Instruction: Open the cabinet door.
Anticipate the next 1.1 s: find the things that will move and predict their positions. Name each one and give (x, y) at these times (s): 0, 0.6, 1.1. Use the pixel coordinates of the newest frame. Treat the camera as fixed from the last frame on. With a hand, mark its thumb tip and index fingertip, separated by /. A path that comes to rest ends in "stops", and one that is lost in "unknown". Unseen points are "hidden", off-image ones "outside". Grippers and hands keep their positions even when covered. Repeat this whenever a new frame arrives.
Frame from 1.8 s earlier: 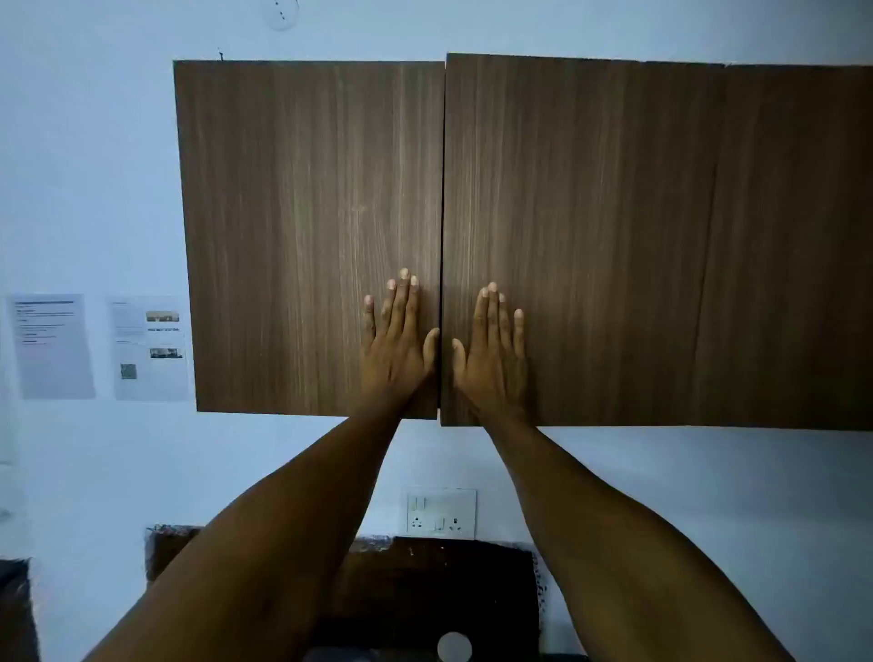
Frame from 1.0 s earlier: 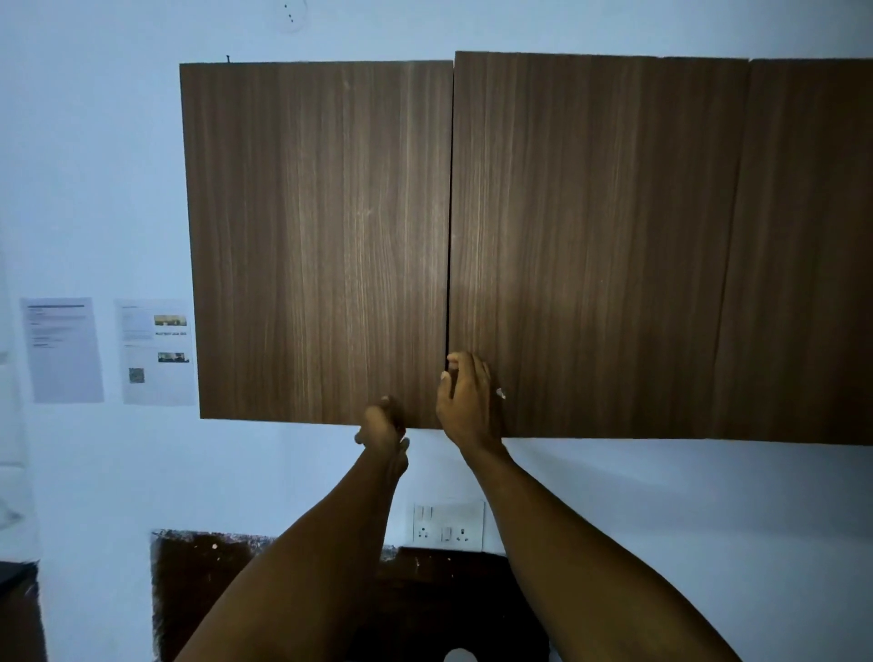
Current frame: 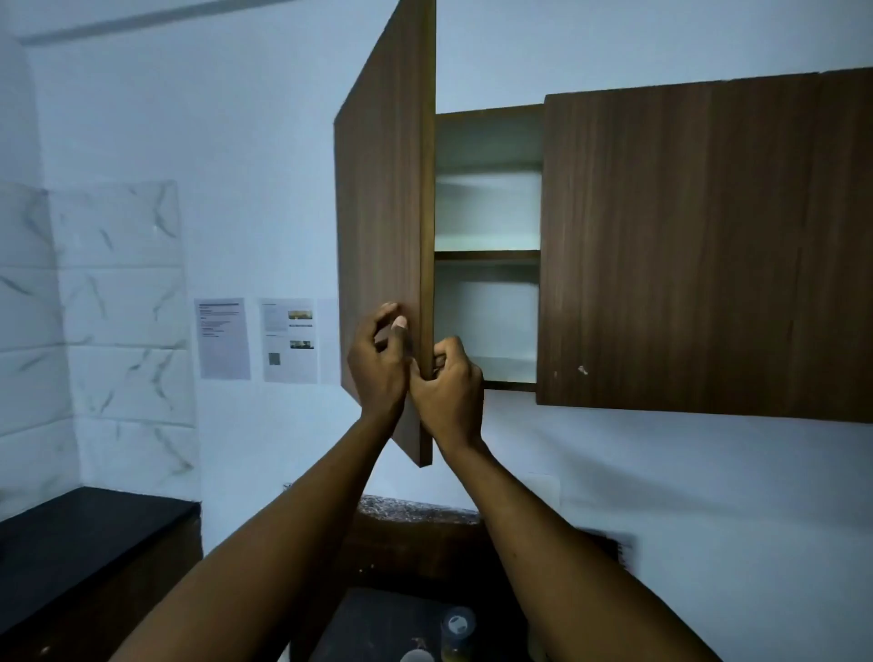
wooden cabinet door with white inner face: (385, 232) (227, 226) (195, 223)
left hand: (395, 321)/(395, 308) (140, 317)/(150, 299) (230, 339)/(203, 289)
right hand: (411, 359)/(430, 365) (174, 367)/(190, 352) (229, 372)/(237, 353)

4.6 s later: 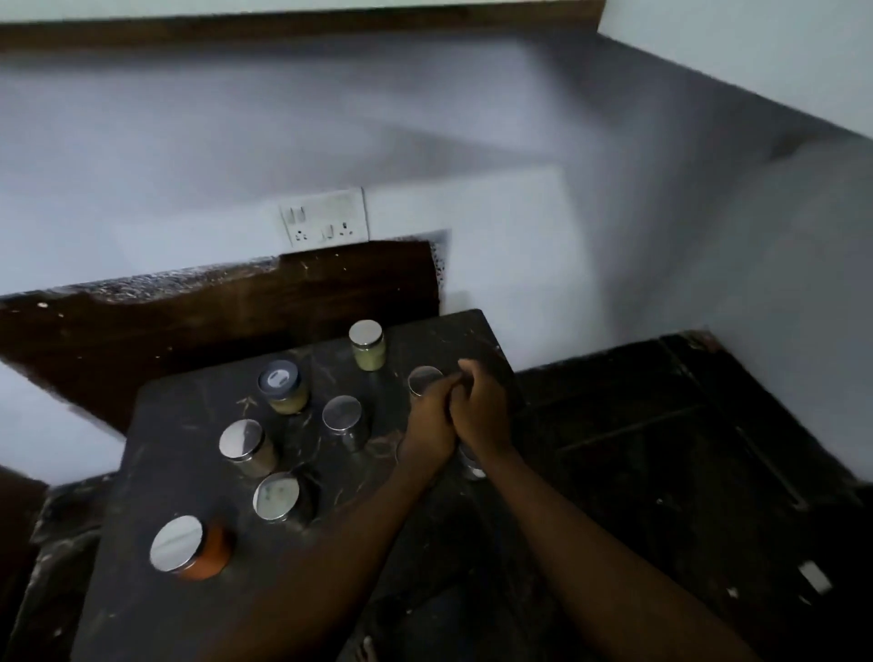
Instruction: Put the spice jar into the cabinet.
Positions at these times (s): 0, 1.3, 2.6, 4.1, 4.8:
dark-lidded jar of black spice: (472, 464) (466, 241) outside outside outside
left hand: (457, 397)/(468, 378) (487, 274)/(459, 222) (30, 10)/outside outside (354, 430)/(338, 390)
right hand: (459, 384)/(459, 361) (447, 271)/(491, 216) outside outside (345, 433)/(340, 399)

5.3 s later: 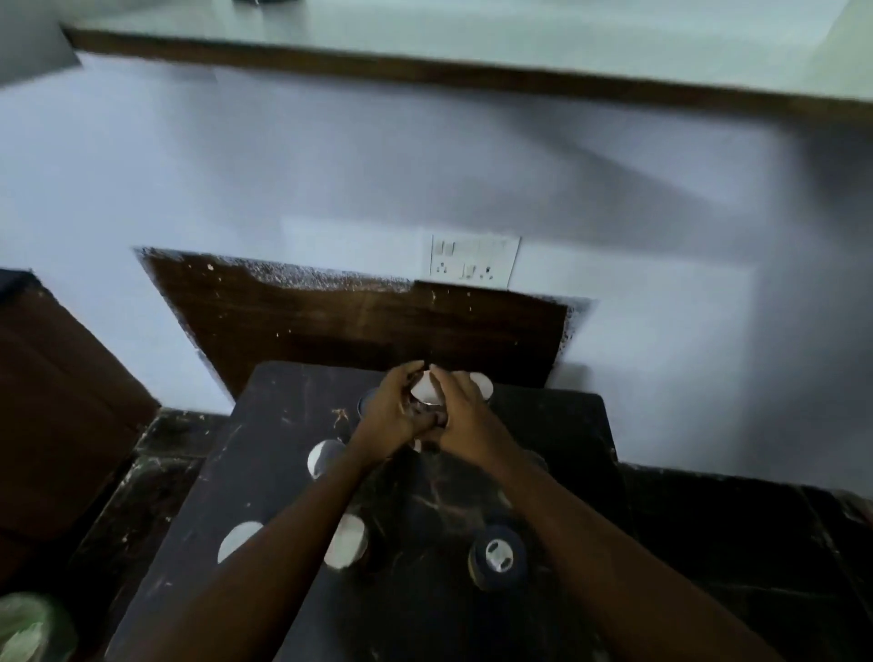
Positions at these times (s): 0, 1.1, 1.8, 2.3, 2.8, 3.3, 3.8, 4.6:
steel-lidded jar with a little black spice: (426, 399) outside outside outside outside stops
steel-lidded jar of brown spice: (326, 460) (326, 460) (326, 460) (326, 460) (326, 460) (326, 460) (317, 456) (210, 70)
left hand: (442, 417)/(424, 366) outside outside outside outside (318, 394)/(301, 364) (329, 477)/(307, 432) (288, 141)/(223, 53)
right hand: (421, 430)/(435, 368) outside outside outside outside (305, 389)/(294, 353) (314, 477)/(318, 436) (175, 84)/outside

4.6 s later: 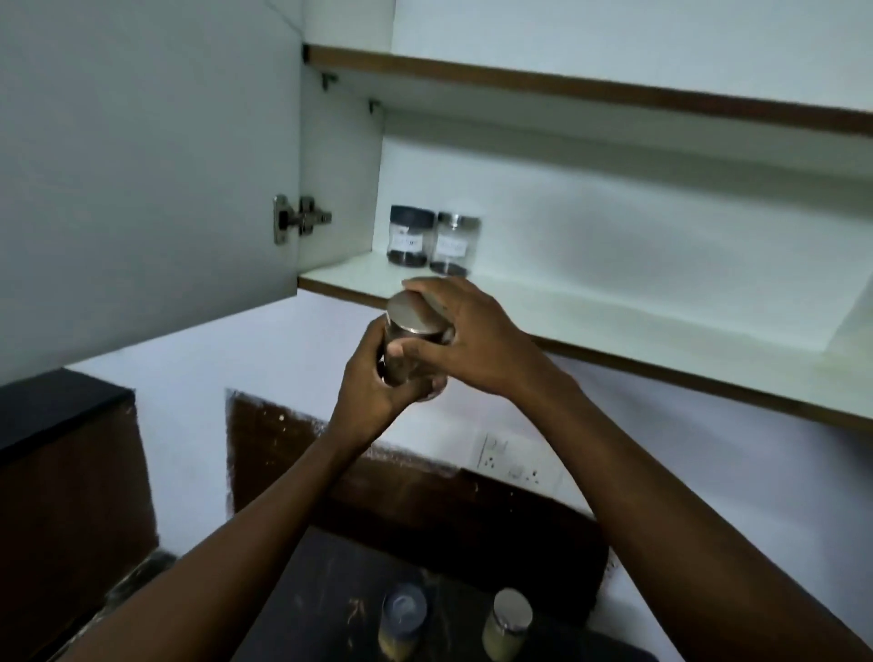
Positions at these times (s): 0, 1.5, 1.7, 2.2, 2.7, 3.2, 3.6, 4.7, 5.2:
steel-lidded jar of brown spice: (413, 338) (499, 239) stops
dark-lidded jar of tan powder: outside outside outside outside outside outside outside (548, 276) (546, 255)
left hand: (439, 378)/(416, 324) (484, 279)/(472, 252) (486, 278)/(477, 253) (487, 270)/(493, 259) (521, 618)/(526, 562) outside outside (529, 308)/(518, 270) (511, 285)/(512, 262)
right hand: (395, 346)/(404, 285) (510, 229)/(510, 218) (511, 229)/(510, 218) (501, 284)/(496, 242) (519, 596)/(526, 553) outside outside (583, 272)/(563, 243) (579, 249)/(566, 238)

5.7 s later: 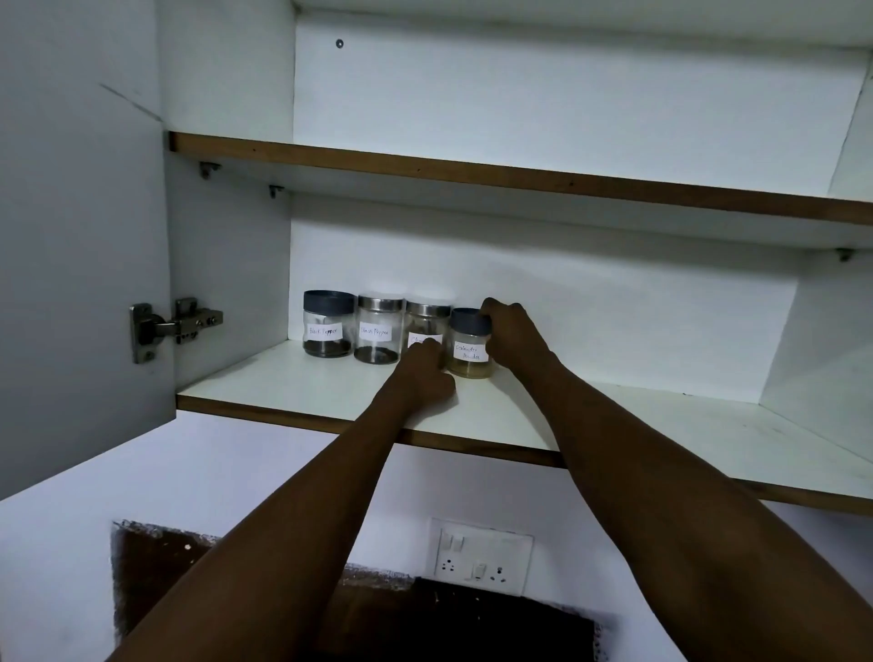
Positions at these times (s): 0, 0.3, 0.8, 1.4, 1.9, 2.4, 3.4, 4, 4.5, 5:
steel-lidded jar of dark cloves: outside outside outside outside outside (334, 589) (511, 356) (517, 351) (517, 348) (518, 342)
left hand: (443, 385)/(439, 363) (445, 366)/(448, 367) outside outside outside (364, 655)/(327, 540) (498, 398)/(486, 375) (491, 400)/(470, 360) (479, 386)/(467, 365) (510, 402)/(500, 404)
right hand: (499, 342)/(489, 326) (473, 378)/(484, 311) outside outside outside (293, 610)/(327, 511) (519, 341)/(514, 325) (528, 341)/(523, 323) (526, 338)/(523, 317) (531, 413)/(508, 382)

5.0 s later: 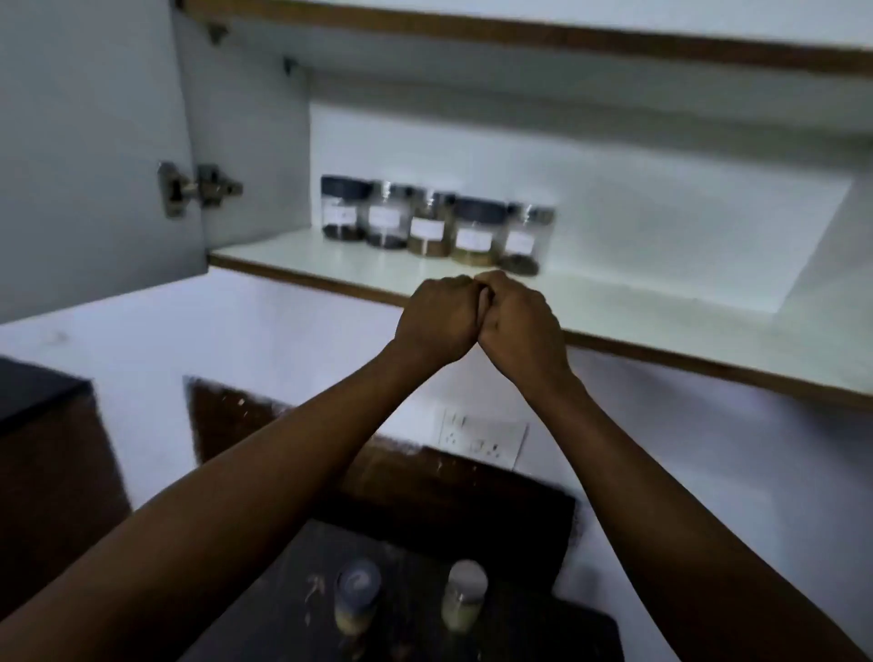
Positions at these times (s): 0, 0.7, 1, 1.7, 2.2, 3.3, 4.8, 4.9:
steel-lidded jar of red chilli powder: outside outside outside (325, 549) (443, 326) (549, 291) (560, 271) (560, 270)
left hand: (480, 297)/(474, 301) outside outside (302, 588)/(285, 492) (465, 377)/(411, 291) (550, 330)/(553, 298) (553, 315)/(552, 285) (556, 314)/(554, 282)
right hand: (495, 305)/(479, 278) outside outside (240, 556)/(313, 492) (419, 299)/(458, 264) (556, 269)/(567, 254) (572, 261)/(574, 246) (572, 260)/(575, 246)

